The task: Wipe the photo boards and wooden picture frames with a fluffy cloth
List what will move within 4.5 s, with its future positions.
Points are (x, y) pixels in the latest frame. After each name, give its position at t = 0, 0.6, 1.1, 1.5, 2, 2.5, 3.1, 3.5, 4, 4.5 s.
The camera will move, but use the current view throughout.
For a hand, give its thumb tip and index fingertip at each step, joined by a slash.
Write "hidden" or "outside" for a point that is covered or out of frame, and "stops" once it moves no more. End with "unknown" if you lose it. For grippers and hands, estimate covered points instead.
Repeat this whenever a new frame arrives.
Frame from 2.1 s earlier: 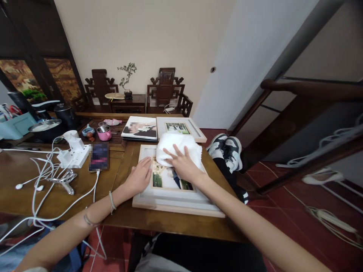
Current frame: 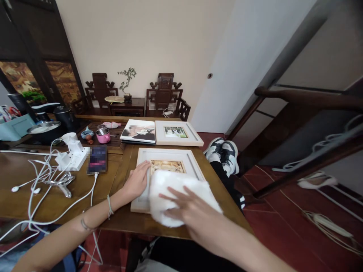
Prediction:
white fluffy cloth: (180, 196) (213, 177) (172, 151) (217, 189) (204, 163) (190, 150) (197, 188) (190, 165) (191, 161) (196, 201)
right hand: (199, 224)/(161, 215) (237, 197)/(208, 184) (174, 161)/(161, 160) (233, 208)/(200, 206) (211, 178)/(186, 173) (204, 168)/(183, 157) (206, 212)/(177, 192) (193, 182)/(173, 174) (187, 174)/(172, 162) (206, 230)/(173, 217)

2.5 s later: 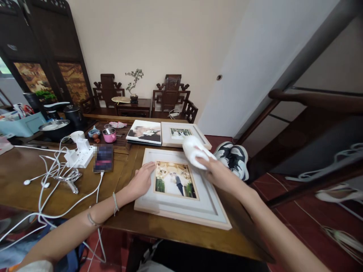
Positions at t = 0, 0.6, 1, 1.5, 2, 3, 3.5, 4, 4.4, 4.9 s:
white fluffy cloth: (197, 153) (203, 192) (197, 167) (197, 164) (203, 204) (189, 194) (171, 158) (178, 190) (216, 202) (182, 193)
left hand: (146, 176)/(158, 167) (147, 175)/(158, 166) (150, 173)/(157, 164) (152, 172)/(158, 165) (152, 173)/(157, 164) (153, 173)/(159, 166) (156, 166)/(155, 156) (152, 170)/(156, 162) (147, 175)/(157, 165) (148, 173)/(157, 165)
right hand: (211, 172)/(190, 159) (213, 217)/(183, 195) (200, 185)/(179, 176) (193, 177)/(178, 164) (212, 235)/(178, 219) (196, 219)/(170, 207) (164, 173)/(153, 165) (174, 218)/(154, 203) (216, 229)/(187, 210) (179, 219)/(157, 205)

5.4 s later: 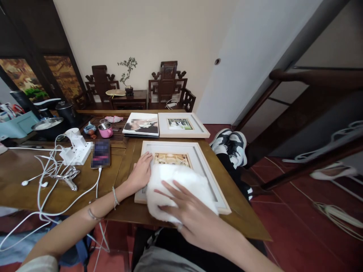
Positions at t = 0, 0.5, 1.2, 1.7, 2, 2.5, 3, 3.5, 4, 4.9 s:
white fluffy cloth: (179, 193) (217, 195) (235, 187) (166, 138) (197, 144) (222, 174) (226, 182) (206, 147) (223, 183) (193, 154)
right hand: (183, 223)/(157, 211) (225, 229)/(192, 211) (251, 215)/(217, 207) (162, 153)/(153, 150) (200, 152)/(185, 153) (233, 193)/(204, 188) (235, 203)/(207, 198) (205, 157)/(190, 154) (229, 200)/(202, 193) (198, 170)/(179, 159)

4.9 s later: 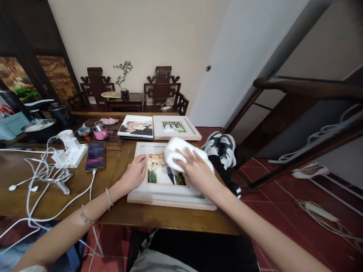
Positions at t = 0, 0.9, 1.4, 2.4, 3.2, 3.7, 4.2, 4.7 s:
white fluffy cloth: (185, 156) (183, 149) (182, 166) (167, 149) (166, 180) (182, 187) (195, 190) (211, 195)
left hand: (146, 165)/(150, 159) (146, 165)/(150, 160) (146, 166)/(149, 160) (148, 163)/(147, 149) (147, 161)/(148, 154) (143, 167)/(150, 159) stops
right hand: (189, 171)/(172, 161) (179, 162)/(167, 152) (191, 185)/(167, 177) (163, 161)/(148, 158) (170, 203)/(147, 199) (181, 213)/(157, 202) (205, 214)/(173, 210) (214, 214)/(189, 217)

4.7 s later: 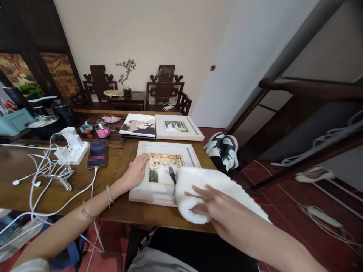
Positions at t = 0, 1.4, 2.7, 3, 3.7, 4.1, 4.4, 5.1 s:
white fluffy cloth: (213, 195) (179, 145) (187, 181) (182, 152) (184, 146) (182, 191) (175, 152) (166, 169)
left hand: (145, 164)/(151, 158) (148, 164)/(153, 160) (147, 165)/(152, 159) (147, 164)/(152, 158) (148, 165)/(152, 158) (147, 165)/(152, 158) (152, 163)/(151, 152) (150, 160)/(148, 150)
right hand: (216, 214)/(190, 216) (176, 154)/(166, 154) (198, 199)/(171, 188) (184, 164)/(168, 159) (183, 159)/(168, 152) (195, 216)/(163, 211) (173, 166)/(157, 160) (164, 186)/(149, 183)

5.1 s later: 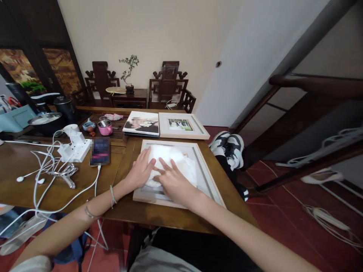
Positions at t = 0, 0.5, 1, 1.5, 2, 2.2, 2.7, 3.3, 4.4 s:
white fluffy cloth: (170, 168) (207, 190) (213, 194) (203, 190) (181, 186) (228, 196) (216, 168) (207, 146) (205, 167)
left hand: (154, 159)/(152, 148) (151, 165)/(156, 157) stops
right hand: (169, 185)/(153, 182) (217, 214)/(184, 212) (225, 222)/(192, 217) (213, 219)/(182, 211) (192, 213)/(161, 210) (236, 225)/(205, 220) unknown

